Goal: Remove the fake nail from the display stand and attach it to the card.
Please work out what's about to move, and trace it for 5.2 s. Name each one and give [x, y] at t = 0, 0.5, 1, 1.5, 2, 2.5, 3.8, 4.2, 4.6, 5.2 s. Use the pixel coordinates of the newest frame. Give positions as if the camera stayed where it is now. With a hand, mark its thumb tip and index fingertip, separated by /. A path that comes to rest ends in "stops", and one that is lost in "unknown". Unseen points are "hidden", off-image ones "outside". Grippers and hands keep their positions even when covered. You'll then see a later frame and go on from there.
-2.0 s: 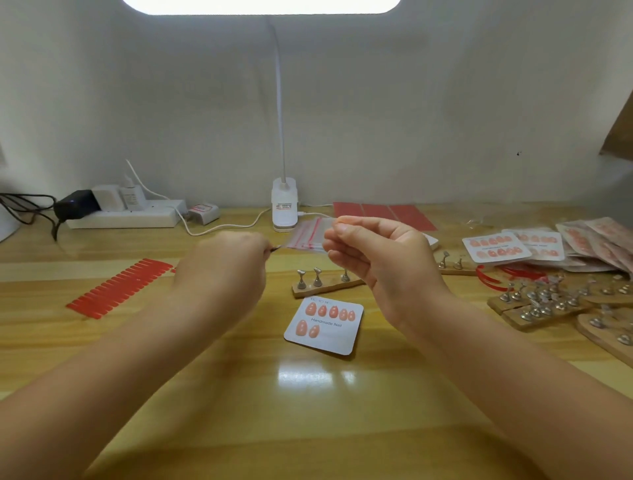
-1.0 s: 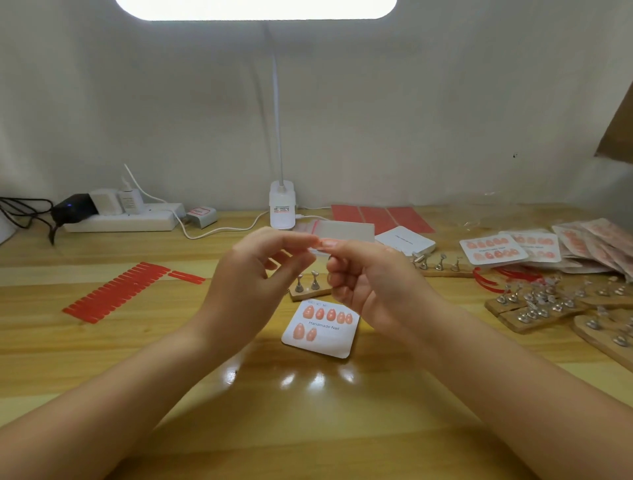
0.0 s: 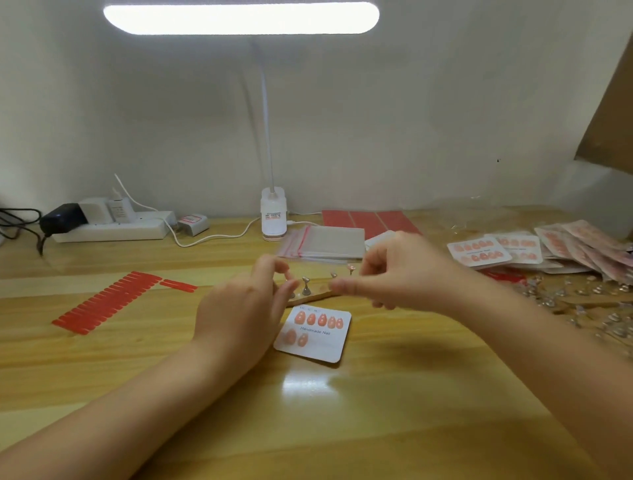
white card of pink nails: [314, 334] [320, 331] [323, 306] [325, 266] [312, 230] [314, 237] [326, 210] [332, 219] [329, 223] [313, 237]
pink fake nail: hidden hidden hidden [288, 237] [306, 236] [315, 248] [332, 229] [338, 238] [335, 242] [325, 246]
left hand: [299, 278]/[289, 264] [309, 295]/[298, 283] [303, 280]/[309, 277] [291, 245]/[294, 231] [310, 240]/[301, 221] [315, 260]/[313, 246] [299, 233]/[301, 230] [312, 241]/[311, 241] [308, 247]/[294, 235] [302, 240]/[300, 240]
right hand: [326, 284]/[362, 293] [317, 360]/[336, 303] [327, 346]/[344, 266] [355, 274]/[346, 280] [336, 229]/[325, 234] [336, 236]/[332, 242] [349, 232]/[335, 222] [340, 246]/[336, 234] [337, 246]/[336, 240] [327, 265]/[314, 254]

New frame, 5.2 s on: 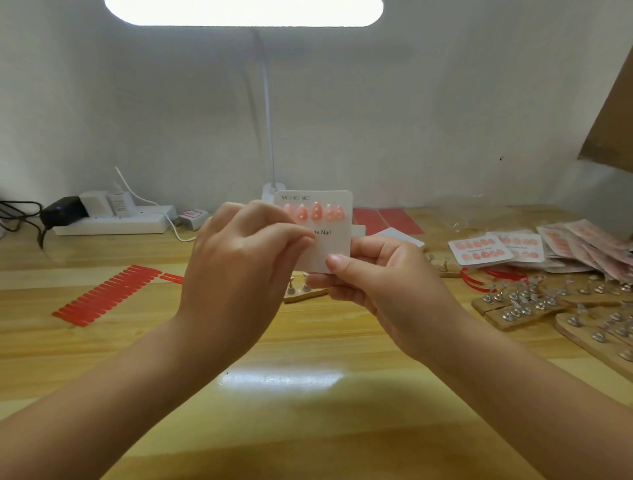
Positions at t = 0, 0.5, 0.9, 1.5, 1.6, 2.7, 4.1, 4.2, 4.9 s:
white card of pink nails: [314, 231] [314, 225] [323, 215] [332, 227] [337, 235] [327, 323] stops
pink fake nail: [326, 241] [318, 245] [330, 234] [338, 248] [342, 256] [337, 332] stops
pink fake nail: hidden hidden hidden hidden hidden [353, 264] [358, 273] [358, 273] [320, 287]
small metal nail holder peg: [352, 274] [352, 274] [352, 274] [352, 274] [352, 274] [352, 274] [357, 279] [357, 279] [322, 293]
left hand: [303, 234]/[301, 234] [311, 243]/[306, 237] [289, 215]/[262, 170] [297, 241]/[298, 237] [302, 248]/[304, 247] [321, 304]/[302, 259] [287, 286]/[286, 255] [287, 286]/[285, 256] [323, 298]/[318, 281]
right hand: [328, 260]/[315, 248] [326, 252]/[312, 244] [341, 243]/[327, 231] [352, 262]/[329, 238] [341, 260]/[330, 242] [376, 269]/[372, 271] [349, 277]/[351, 280] [349, 278]/[353, 278] [324, 293]/[318, 281]

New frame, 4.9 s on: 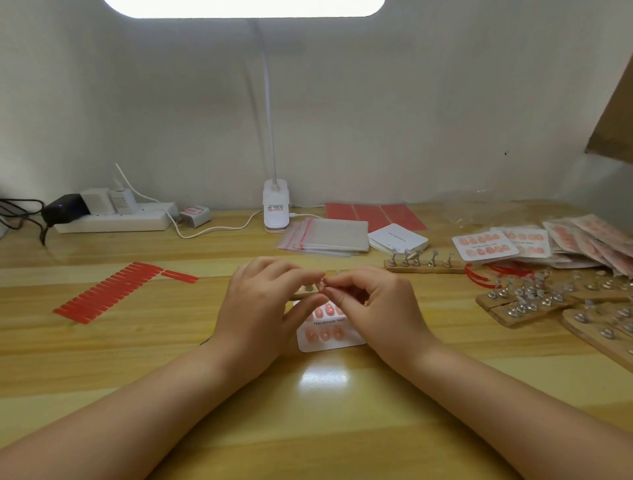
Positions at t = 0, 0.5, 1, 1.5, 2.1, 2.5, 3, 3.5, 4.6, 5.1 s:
black tweezers: hidden hidden hidden hidden hidden hidden [267, 293] [296, 265] [293, 256] [317, 270]
pink fake nail: [322, 283] [312, 277] [306, 274] [307, 276] [305, 268] [317, 267] [337, 253] [340, 247] [350, 245] [345, 247]
small metal nail holder peg: [323, 289] [319, 290] [356, 267] [355, 271] hidden hidden hidden hidden hidden hidden
left hand: [325, 294]/[320, 278] [308, 274]/[310, 278] [303, 276]/[310, 275] [305, 277]/[311, 276] [307, 271]/[309, 278] [314, 264]/[329, 276] [271, 288]/[250, 289] [307, 268]/[307, 257] [291, 259]/[295, 260] [311, 274]/[315, 272]
right hand: [326, 289]/[320, 277] [322, 294]/[319, 286] [351, 267]/[352, 271] [349, 271]/[351, 277] [348, 275]/[349, 265] [317, 282]/[314, 262] [339, 257]/[340, 252] [343, 252]/[345, 250] stops

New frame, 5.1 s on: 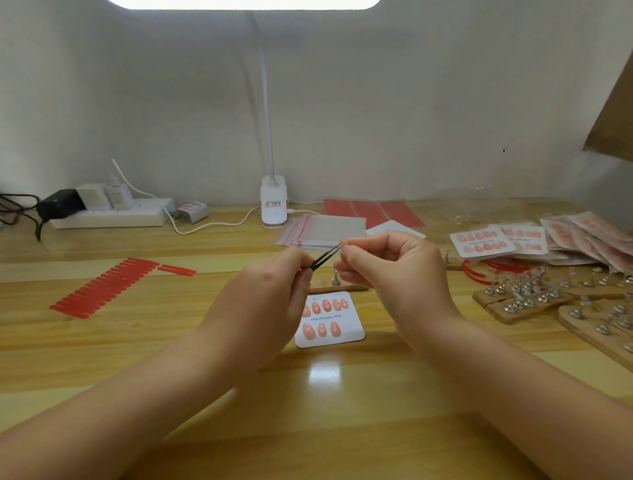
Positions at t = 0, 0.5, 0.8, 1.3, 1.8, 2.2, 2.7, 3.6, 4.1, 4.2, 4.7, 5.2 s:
white card of pink nails: [327, 319] [327, 319] [327, 319] [327, 319] [327, 319] [327, 319] [327, 319] [327, 327] [327, 325] [327, 326] [311, 303] [318, 241]
black tweezers: [314, 265] [312, 265] [310, 266] [304, 258] [259, 285] hidden hidden [204, 319] stops
pink fake nail: [335, 329] [335, 329] [335, 329] [335, 329] [335, 329] [335, 329] [335, 329] [336, 336] [335, 335] [335, 336] [318, 321] [317, 260]
pink fake nail: [342, 243] [341, 245] [341, 246] [344, 244] [344, 238] [327, 251] [325, 254] hidden hidden hidden hidden [311, 241]
left hand: [308, 270]/[312, 268] [306, 268]/[311, 265] [302, 273]/[303, 273] [292, 267]/[299, 261] [236, 285]/[236, 294] [318, 259]/[323, 245] [322, 269]/[329, 241] [321, 298]/[322, 285] [306, 286]/[307, 272] [307, 286]/[307, 274] [294, 273]/[300, 258] [309, 244]/[302, 227]
right hand: [343, 249]/[345, 249] [342, 250]/[344, 251] [341, 252]/[343, 252] [344, 252]/[345, 248] [346, 242]/[339, 241] [326, 256]/[319, 259] [317, 266]/[316, 274] [343, 354]/[332, 299] [342, 351]/[333, 288] [342, 351]/[333, 290] [330, 329]/[329, 268] [339, 254]/[337, 254]

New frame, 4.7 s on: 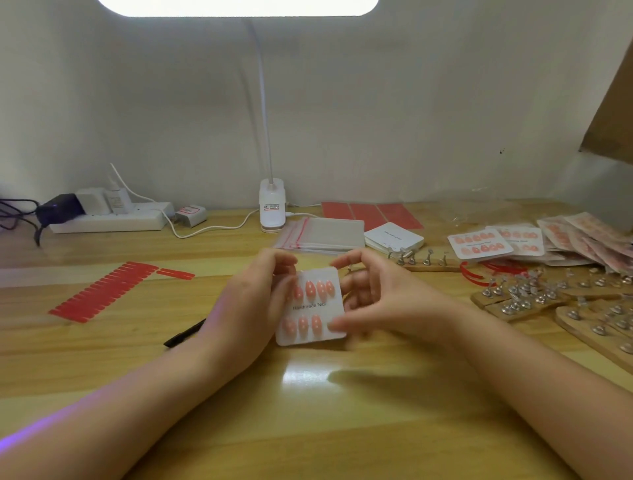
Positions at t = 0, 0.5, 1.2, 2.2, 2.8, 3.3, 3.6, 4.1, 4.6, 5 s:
white card of pink nails: [310, 306] [316, 244] [309, 243] [306, 244] [312, 236] [318, 262] [319, 272] [326, 262] [312, 244] [326, 246]
pink fake nail: [316, 325] [315, 264] hidden hidden [317, 255] [323, 282] [326, 285] [334, 279] [321, 262] [319, 260]
pink fake nail: hidden [309, 244] [322, 260] [323, 260] [332, 258] [336, 283] [340, 285] [346, 279] [334, 261] [332, 261]
left hand: [293, 277]/[298, 261] [307, 248]/[300, 231] [321, 263]/[326, 250] [331, 269]/[327, 258] [322, 275]/[304, 212] [328, 300]/[302, 234] [318, 301]/[300, 250] [334, 289]/[305, 230] [294, 259]/[299, 254] [306, 269]/[309, 261]
right hand: [329, 332]/[327, 271] [337, 257]/[335, 257] [330, 254]/[333, 254] [327, 254]/[327, 252] [338, 249]/[344, 244] [333, 285]/[334, 275] [338, 278]/[340, 276] [339, 282]/[342, 266] [333, 266]/[330, 246] [305, 280]/[308, 254]

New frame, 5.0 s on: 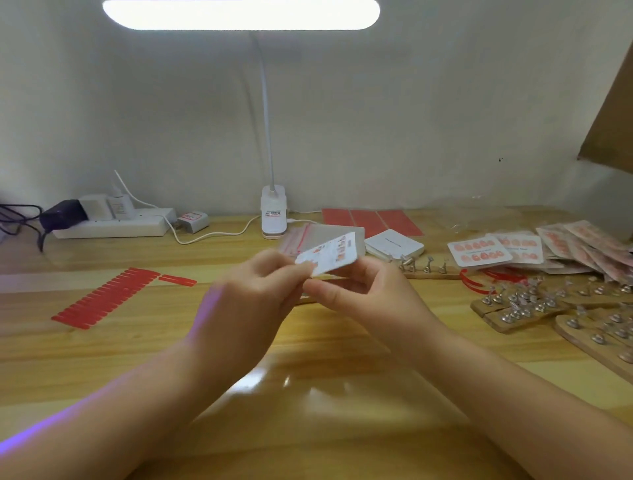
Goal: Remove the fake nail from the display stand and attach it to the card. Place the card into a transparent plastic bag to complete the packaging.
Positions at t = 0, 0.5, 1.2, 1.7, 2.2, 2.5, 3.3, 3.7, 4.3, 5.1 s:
white card of pink nails: [327, 254] [315, 244] [322, 334] stops
pink fake nail: [320, 268] [317, 264] [325, 346] stops
pink fake nail: [333, 269] [331, 269] [338, 350] stops
transparent plastic bag: hidden hidden hidden [331, 238] [335, 239] [336, 232] [344, 229] [329, 250] [343, 286] [350, 326]
left hand: [308, 277]/[310, 268] [285, 247]/[288, 240] [275, 263]/[279, 260] [308, 247]/[308, 214] [336, 240]/[305, 234] [327, 227]/[312, 233] [323, 241]/[320, 211] [300, 232]/[299, 221] [316, 246]/[326, 239] [339, 251]/[342, 245]
right hand: [307, 288]/[310, 262] [342, 255]/[348, 256] [346, 302]/[348, 310] [345, 289]/[340, 290] [342, 286]/[339, 285] [344, 287]/[342, 288] [351, 252]/[342, 248] [344, 267]/[342, 265] [350, 248]/[349, 253] [334, 261]/[326, 262]

